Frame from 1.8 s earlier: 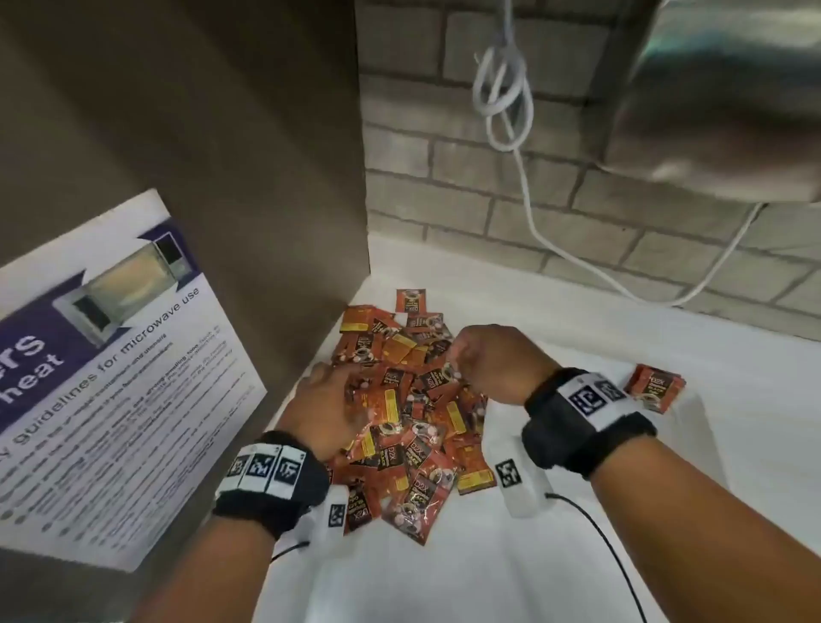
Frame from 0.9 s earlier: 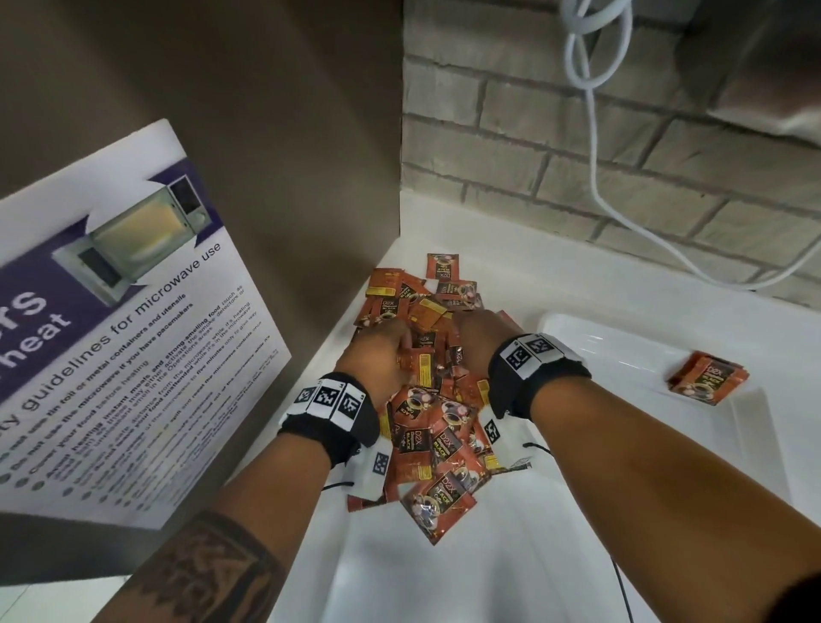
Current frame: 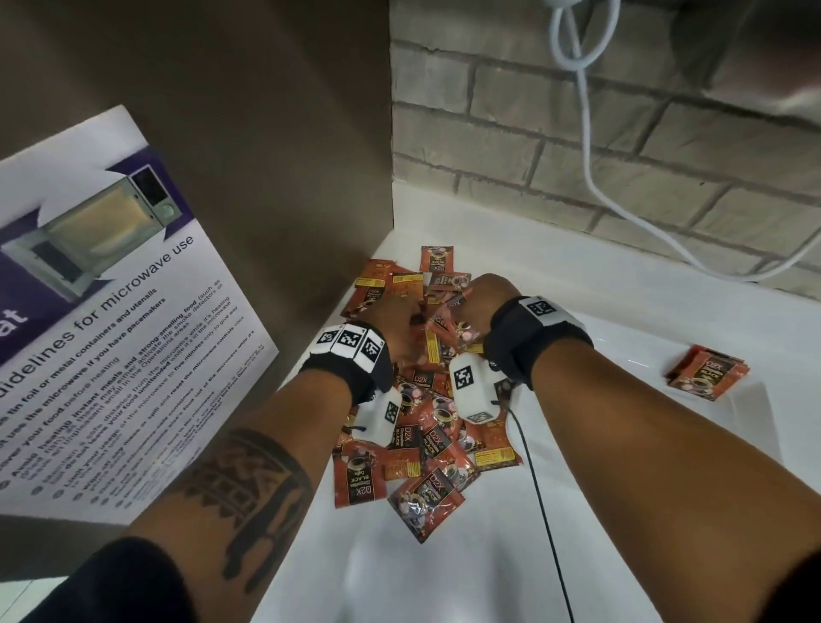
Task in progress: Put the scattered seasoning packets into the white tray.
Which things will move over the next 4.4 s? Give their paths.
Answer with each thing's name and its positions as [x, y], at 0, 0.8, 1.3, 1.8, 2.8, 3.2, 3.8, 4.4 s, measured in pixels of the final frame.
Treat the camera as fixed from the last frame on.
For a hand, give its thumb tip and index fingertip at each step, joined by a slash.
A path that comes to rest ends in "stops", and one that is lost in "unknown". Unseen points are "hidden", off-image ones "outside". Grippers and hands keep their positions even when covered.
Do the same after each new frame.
bunch of orange seasoning packets: hidden [373, 332] [371, 360] [366, 343] [594, 393] [554, 429] hidden hidden
bunch of orange seasoning packets: [448, 321] [456, 286] [432, 334] [451, 307] [606, 433] [606, 433] hidden hidden
left hand: [420, 363]/[419, 317] [383, 347]/[369, 327] [379, 370]/[355, 353] [372, 352]/[358, 338] [590, 403]/[567, 390] [468, 310]/[451, 315] [432, 279]/[438, 248] [431, 301]/[433, 276]
right hand: [442, 323]/[462, 314] [447, 282]/[461, 278] [424, 340]/[444, 339] [437, 304]/[458, 314] [632, 378]/[635, 384] [551, 335]/[548, 334] [453, 286]/[465, 278] [452, 273]/[461, 270]

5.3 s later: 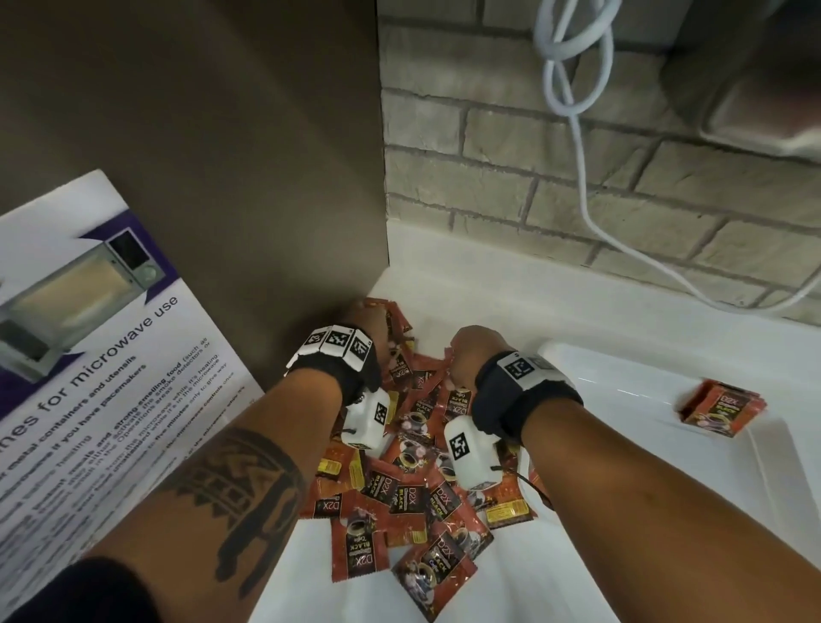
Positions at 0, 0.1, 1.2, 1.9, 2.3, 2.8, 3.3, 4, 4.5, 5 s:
bunch of orange seasoning packets: [450, 366] [451, 359] [475, 346] [608, 484] [608, 484] [608, 484] hidden hidden hidden hidden
bunch of orange seasoning packets: hidden hidden hidden hidden hidden [448, 350] [399, 331] [388, 378] stops
bunch of orange seasoning packets: hidden hidden hidden hidden hidden hidden hidden hidden [432, 374] [506, 343]
left hand: [378, 370]/[378, 339] [378, 381]/[376, 341] [396, 335]/[397, 315] [523, 371]/[521, 363] [500, 395]/[522, 350] [449, 353]/[451, 337] [403, 334]/[394, 315] [404, 428]/[386, 396] [413, 435]/[391, 381] [397, 392]/[387, 385]
right hand: [451, 387]/[461, 371] [451, 382]/[454, 368] [479, 337]/[477, 327] [634, 439]/[632, 428] [601, 423]/[596, 411] [520, 388]/[513, 388] [426, 405]/[445, 368] [409, 374]/[436, 385] [432, 381]/[428, 386] [541, 331]/[531, 310]

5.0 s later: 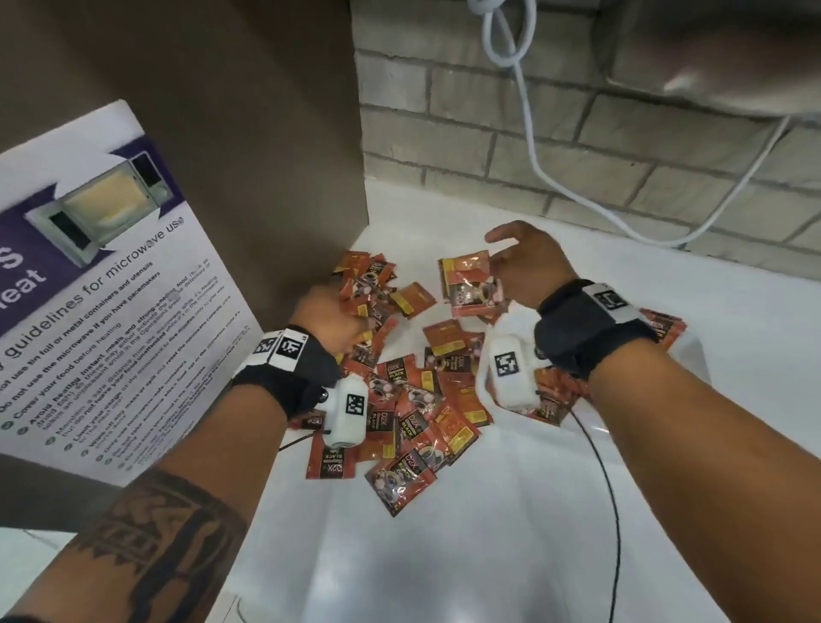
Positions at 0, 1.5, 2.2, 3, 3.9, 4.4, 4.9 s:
bunch of orange seasoning packets: [368, 312] [376, 305] hidden hidden [350, 290] [343, 339] [341, 327]
bunch of orange seasoning packets: [471, 284] [523, 324] stops
bunch of orange seasoning packets: hidden hidden hidden [417, 298] [387, 334] [374, 310] [466, 270]
left hand: [373, 322]/[364, 316] [376, 297]/[355, 261] [357, 315]/[355, 282] [352, 305]/[355, 262] [327, 290]/[325, 282] [324, 348]/[322, 324] [323, 349]/[317, 328]
right hand: [493, 262]/[485, 245] [522, 307]/[506, 306] [379, 304]/[396, 272] [423, 310]/[433, 295] [376, 324]/[384, 310] [384, 309]/[385, 292] [466, 279]/[473, 263]

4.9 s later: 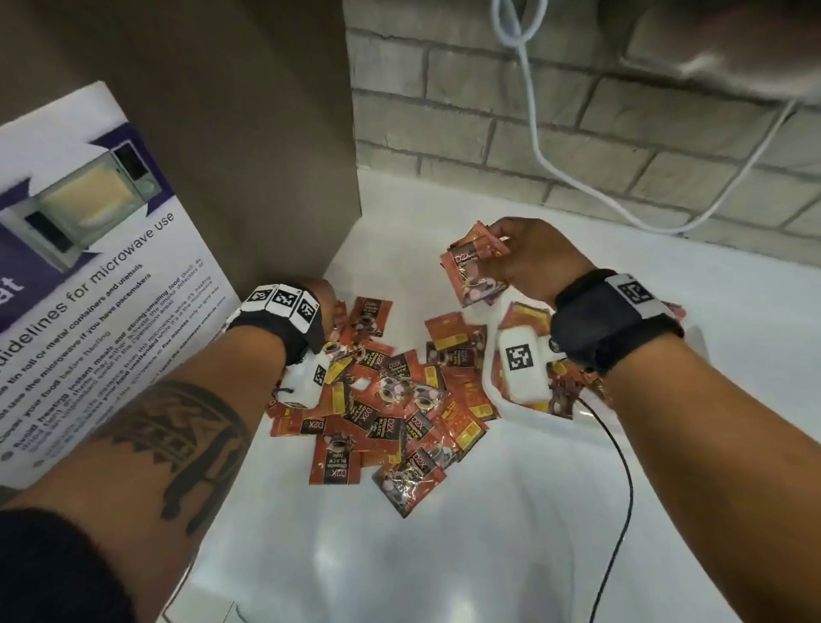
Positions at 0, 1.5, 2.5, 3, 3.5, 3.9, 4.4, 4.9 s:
bunch of orange seasoning packets: [339, 324] [547, 308] [541, 317] [541, 317] hidden hidden hidden hidden
bunch of orange seasoning packets: [473, 263] [573, 369] [573, 369] [573, 369] hidden hidden hidden hidden
bunch of orange seasoning packets: hidden hidden hidden hidden hidden hidden [386, 262] [391, 333]
left hand: [321, 347]/[314, 326] [537, 312]/[519, 303] [536, 339]/[506, 296] [487, 321]/[482, 293] [454, 336]/[424, 287] [435, 343]/[439, 304] [394, 266]/[389, 247] [386, 372]/[397, 333]
right hand: [471, 273]/[478, 256] [555, 346]/[564, 325] [599, 409]/[620, 385] [599, 387]/[614, 385] [474, 323]/[473, 327] [454, 357]/[457, 327] [441, 349]/[458, 336] [437, 357]/[453, 355]

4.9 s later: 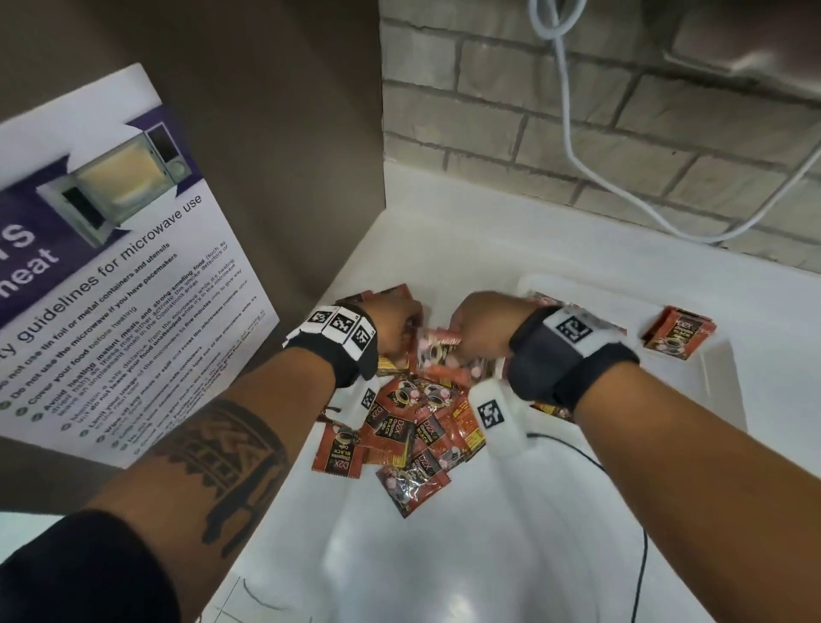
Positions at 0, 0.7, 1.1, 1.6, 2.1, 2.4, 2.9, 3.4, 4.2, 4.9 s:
bunch of orange seasoning packets: [408, 328] [360, 323] [380, 330] [356, 330] [486, 293] [549, 318] [543, 332] stops
bunch of orange seasoning packets: [441, 352] [399, 367] [449, 325] [565, 349] [544, 382] stops
left hand: [401, 365]/[415, 328] [350, 350]/[348, 318] [368, 356]/[372, 297] [343, 325]/[345, 301] [480, 296]/[470, 275] [548, 327]/[532, 304] [511, 298]/[493, 277] [405, 328]/[394, 290] [310, 367]/[301, 370] [327, 386]/[311, 376]
right hand: [453, 355]/[470, 354] [413, 362]/[422, 363] [455, 319]/[463, 291] [557, 361]/[557, 341] [585, 350]/[584, 350] [557, 346]/[561, 347] [568, 345]/[567, 339] [497, 319]/[494, 314] [368, 337]/[373, 327] [341, 333]/[364, 326]

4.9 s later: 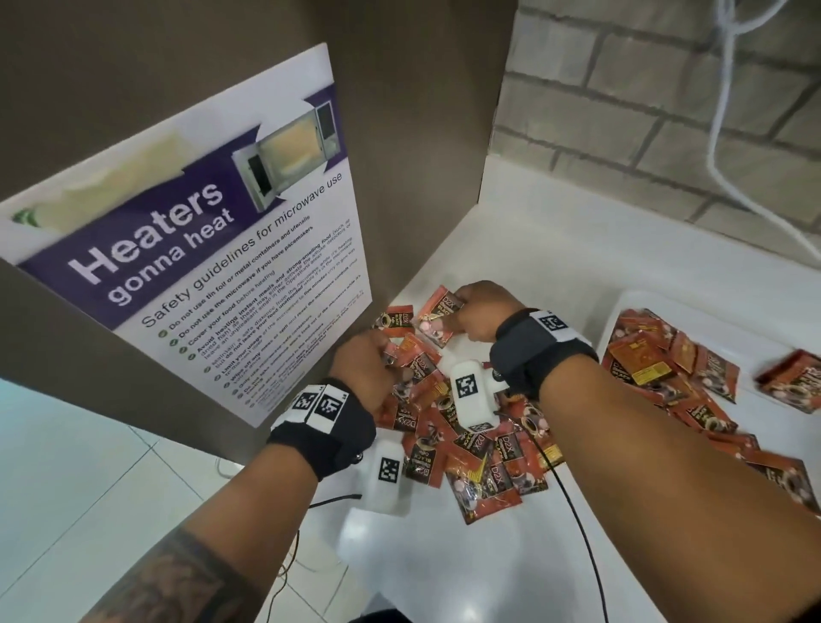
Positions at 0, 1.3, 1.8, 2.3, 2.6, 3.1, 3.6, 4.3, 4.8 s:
bunch of orange seasoning packets: [403, 356] [396, 352] [403, 373] [423, 331] [521, 316] [648, 349] [648, 346] stops
bunch of orange seasoning packets: [439, 316] [455, 380] [443, 383] [535, 334] [632, 368] [624, 408] stops
left hand: [408, 372]/[394, 359] [393, 352]/[388, 342] [412, 385]/[403, 378] [433, 336]/[429, 325] [542, 326]/[534, 312] [669, 371]/[638, 359] [661, 393]/[613, 341] [577, 361]/[562, 325] [569, 426]/[574, 340]
right hand: [429, 323]/[450, 319] [450, 397]/[468, 384] [463, 397]/[457, 373] [547, 353]/[556, 331] [646, 391]/[659, 350] [678, 397]/[668, 373] [665, 389]/[676, 362] [686, 415]/[694, 420] [661, 397]/[676, 378]

